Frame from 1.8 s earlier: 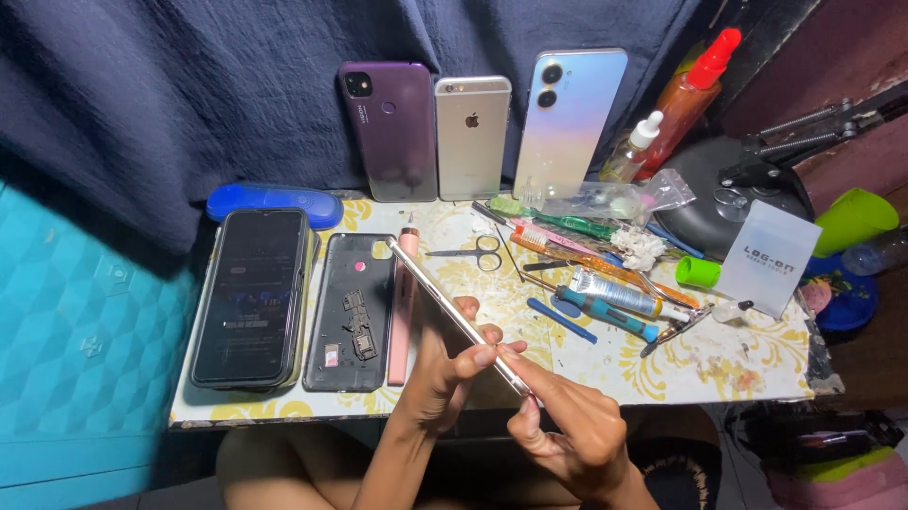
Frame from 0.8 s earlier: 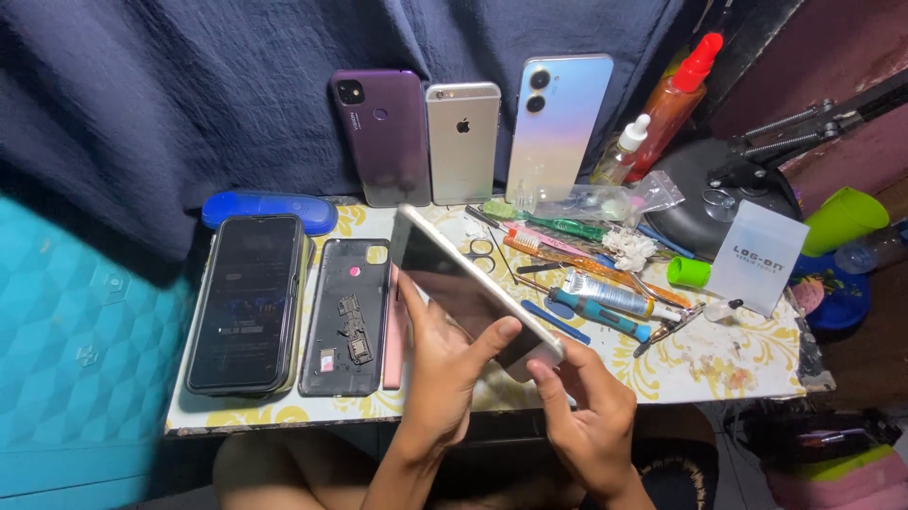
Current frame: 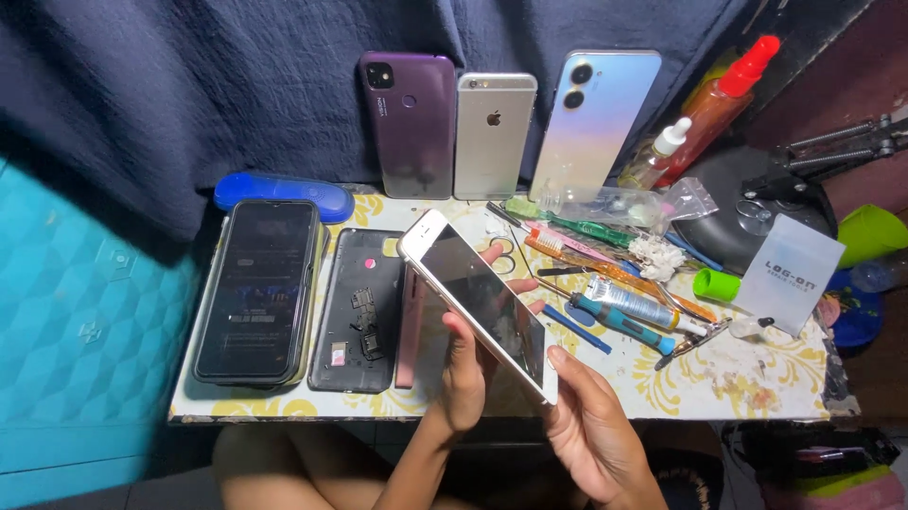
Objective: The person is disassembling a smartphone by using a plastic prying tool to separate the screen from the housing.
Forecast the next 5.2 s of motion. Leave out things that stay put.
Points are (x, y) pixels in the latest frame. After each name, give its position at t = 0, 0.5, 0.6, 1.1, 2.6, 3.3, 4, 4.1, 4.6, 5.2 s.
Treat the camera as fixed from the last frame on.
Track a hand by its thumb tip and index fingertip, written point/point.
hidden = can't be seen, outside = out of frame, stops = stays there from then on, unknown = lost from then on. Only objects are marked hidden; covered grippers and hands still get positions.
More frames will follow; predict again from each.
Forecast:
white and gold iPhone: (480, 303) (482, 308) (477, 314) (463, 327) (469, 329) stops
blue plastic prying pick: (579, 315) (579, 315) (579, 315) (579, 315) hidden (589, 360) (521, 440) (518, 443) (516, 449) (503, 449)
teal precision screwdriver: (621, 322) (621, 322) (621, 322) (621, 322) (604, 306) (616, 340) stops
left hand: (445, 319)/(497, 252) (483, 342)/(496, 255) (479, 332)/(499, 268) (449, 315)/(496, 315) (452, 315)/(498, 316) (458, 316)/(500, 314) (455, 320)/(502, 315) (452, 319)/(500, 315) (448, 319)/(505, 319) (434, 321)/(504, 318)
right hand: (554, 352)/(531, 334) (555, 355)/(531, 340) (542, 369)/(541, 387) (518, 419)/(504, 391) (584, 326)/(581, 303) (591, 375)/(594, 334) (534, 442)/(527, 440) (526, 443)/(521, 448) (509, 456)/(514, 456) (500, 477)/(502, 450)

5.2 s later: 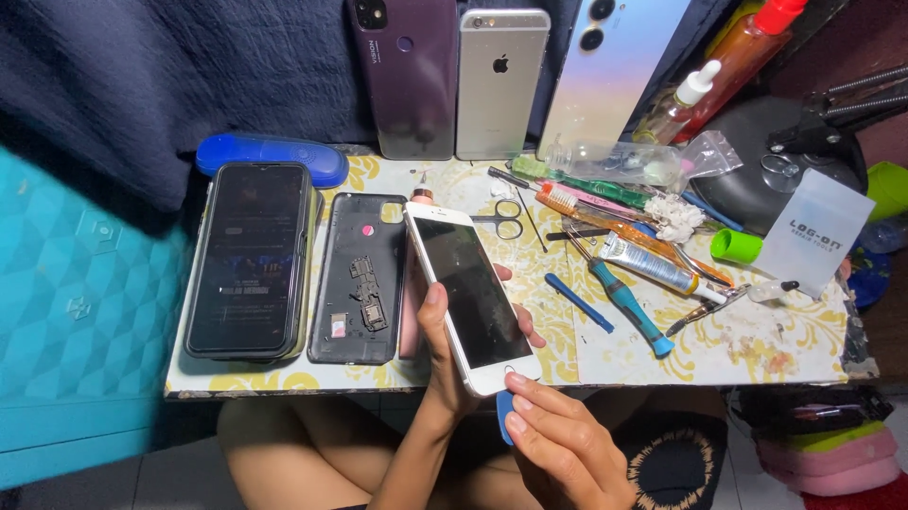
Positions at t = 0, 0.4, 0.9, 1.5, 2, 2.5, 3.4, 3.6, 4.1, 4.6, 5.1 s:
white and gold iPhone: (472, 296) (477, 296) (476, 295) (471, 293) (470, 292) (487, 295) (493, 294) (489, 295) stops
blue plastic prying pick: (506, 415) (510, 413) (510, 416) (514, 417) (517, 418) (588, 358) (582, 336) stops
left hand: (432, 285)/(505, 282) (436, 286)/(509, 284) (441, 286)/(511, 283) (439, 288)/(504, 280) (441, 289)/(504, 280) (458, 298)/(528, 254) (530, 322)/(484, 257) (528, 322)/(478, 254) (526, 325)/(480, 257) (524, 329)/(471, 252) (537, 342)/(457, 250)
right hand: (503, 442)/(506, 416) (511, 422)/(515, 417) (524, 433)/(509, 418) (515, 422)/(514, 415) (516, 414)/(520, 412) (594, 353)/(579, 352) (565, 358)/(566, 336) (564, 357)/(565, 336) (565, 354)/(564, 333) stops

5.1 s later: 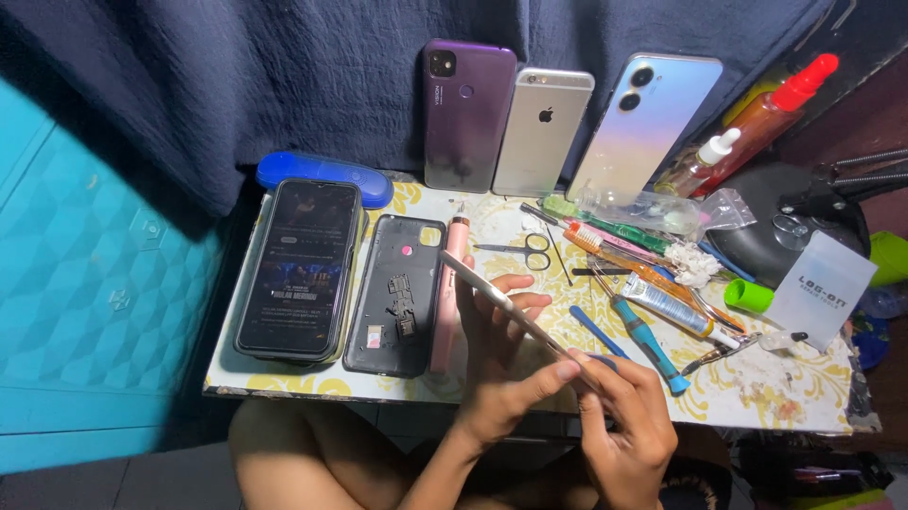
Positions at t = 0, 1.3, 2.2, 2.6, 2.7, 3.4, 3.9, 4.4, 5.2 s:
white and gold iPhone: (519, 322) (524, 341) (552, 352) (560, 360) (558, 359) (556, 359) (548, 349) (523, 304) (532, 311)
blue plastic prying pick: (603, 363) (610, 366) (662, 390) (667, 397) (665, 396) (646, 381) (636, 380) hidden hidden
left hand: (570, 367)/(497, 276) (586, 383)/(472, 264) (501, 306)/(549, 310) (493, 297)/(569, 329) (493, 294)/(568, 330) (493, 295)/(568, 336) (497, 295)/(547, 318) (488, 316)/(512, 300) (524, 330)/(500, 263)
right hand: (591, 380)/(584, 360) (591, 384)/(597, 371) (625, 409)/(638, 390) (627, 419)/(643, 398) (624, 418)/(643, 394) (607, 402)/(624, 379) (595, 398)/(612, 377) (585, 371)/(568, 363) (588, 381)/(549, 366)

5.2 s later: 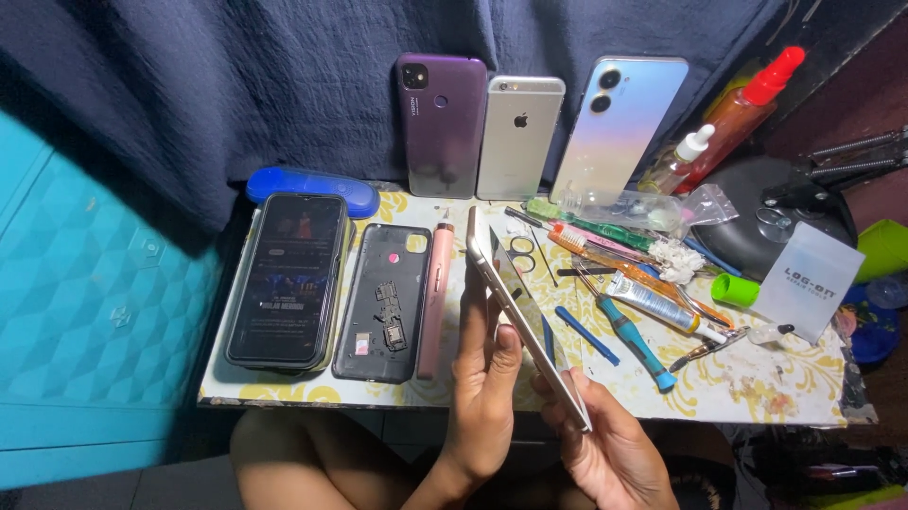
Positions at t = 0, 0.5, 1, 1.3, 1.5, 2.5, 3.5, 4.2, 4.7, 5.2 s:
white and gold iPhone: (522, 312) (527, 319) (515, 346) (518, 350) (518, 350) (507, 328) (510, 330) (501, 329) (494, 341) (475, 342)
blue plastic prying pick: hidden hidden hidden hidden hidden hidden (581, 387) (557, 400) (557, 377) (494, 356)
left hand: (508, 329)/(486, 265) (515, 336)/(481, 267) (459, 320)/(468, 281) (461, 319)/(463, 292) (461, 320)/(458, 294) (523, 348)/(404, 255) (534, 359)/(457, 272) (536, 365)/(489, 292) (531, 389)/(448, 297) (429, 305)/(483, 309)
right hand: (584, 380)/(545, 366) (586, 382)/(546, 367) (587, 391)/(539, 388) (587, 392)/(544, 381) (587, 393)/(546, 380) (615, 364)/(582, 373) (579, 390)/(582, 388) (561, 405)/(557, 407) (547, 395)/(520, 379) (456, 366)/(467, 366)

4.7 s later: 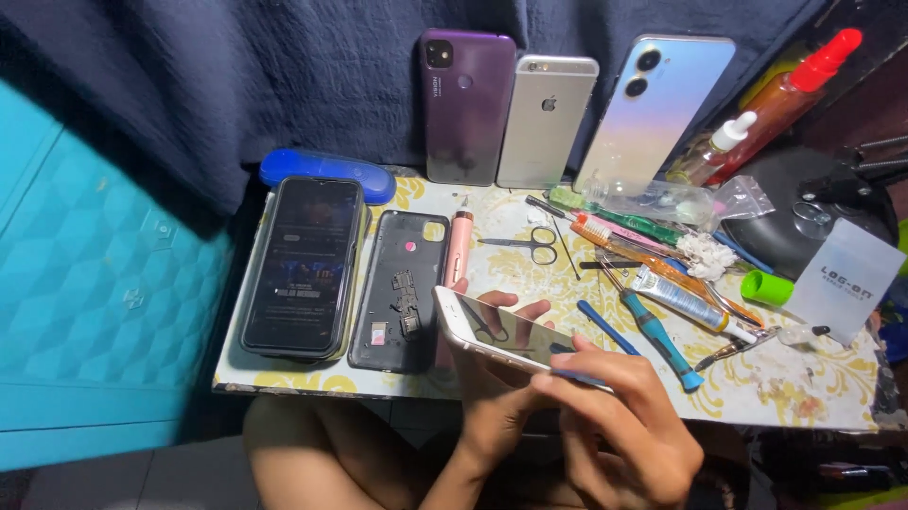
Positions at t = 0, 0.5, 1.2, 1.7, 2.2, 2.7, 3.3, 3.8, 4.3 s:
white and gold iPhone: (514, 337) (493, 338) (505, 342) (518, 350) (524, 352) (525, 348) (527, 344) (531, 343) (526, 332)
blue plastic prying pick: (582, 378) (515, 355) (535, 383) (535, 403) (524, 420) (529, 408) (593, 391) (602, 395) (607, 410)
left hand: (553, 390)/(464, 290) (444, 297)/(500, 303) (574, 386)/(472, 292) (545, 364)/(469, 291) (477, 336)/(467, 295) (486, 333)/(463, 293) (569, 390)/(475, 285) (573, 399)/(474, 282) (547, 365)/(485, 275)
right hand: (571, 397)/(542, 379) (475, 364)/(486, 364) (548, 388)/(538, 377) (552, 416)/(530, 396) (537, 422)/(518, 404) (541, 416)/(525, 400) (598, 393)/(593, 388) (608, 398)/(605, 393) (619, 413)/(616, 408)

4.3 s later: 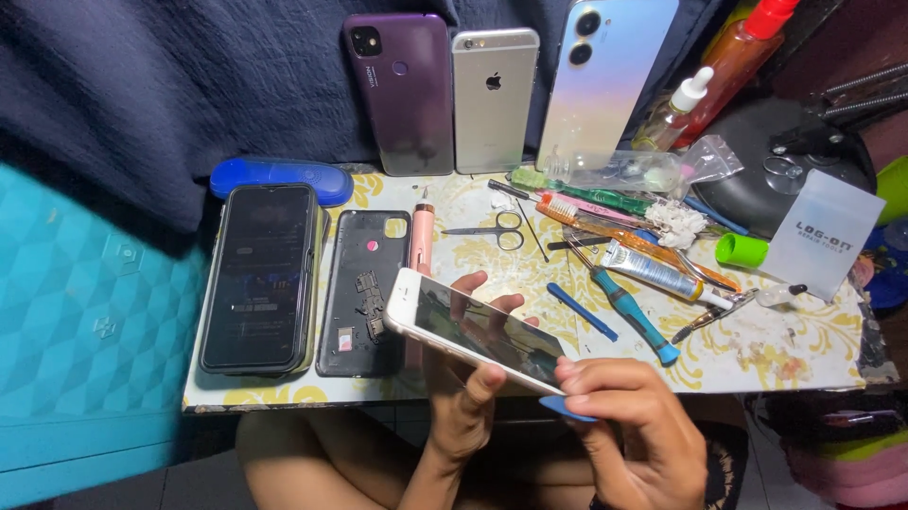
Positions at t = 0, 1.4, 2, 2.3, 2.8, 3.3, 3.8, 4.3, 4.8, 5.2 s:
white and gold iPhone: (480, 333) (468, 334) (477, 315) (478, 313) (476, 313) (476, 314) (480, 319) stops
blue plastic prying pick: (565, 408) (525, 457) (534, 438) (533, 436) (534, 433) (528, 438) (587, 418) (586, 401) (573, 454) (552, 438)
left hand: (500, 367)/(436, 276) (435, 305)/(472, 284) (469, 294)/(494, 289) (467, 296)/(492, 287) (467, 298)/(490, 288) (467, 298)/(489, 288) (464, 299)/(486, 289) (445, 291)/(488, 288) stops
right hand: (577, 410)/(573, 405) (521, 475)/(525, 461) (534, 457)/(528, 449) (530, 468)/(528, 446) (526, 444)/(530, 444) (526, 477)/(527, 442) (582, 416)/(578, 413) (594, 397)/(586, 368) (550, 444)/(577, 463) (536, 440)/(562, 429)

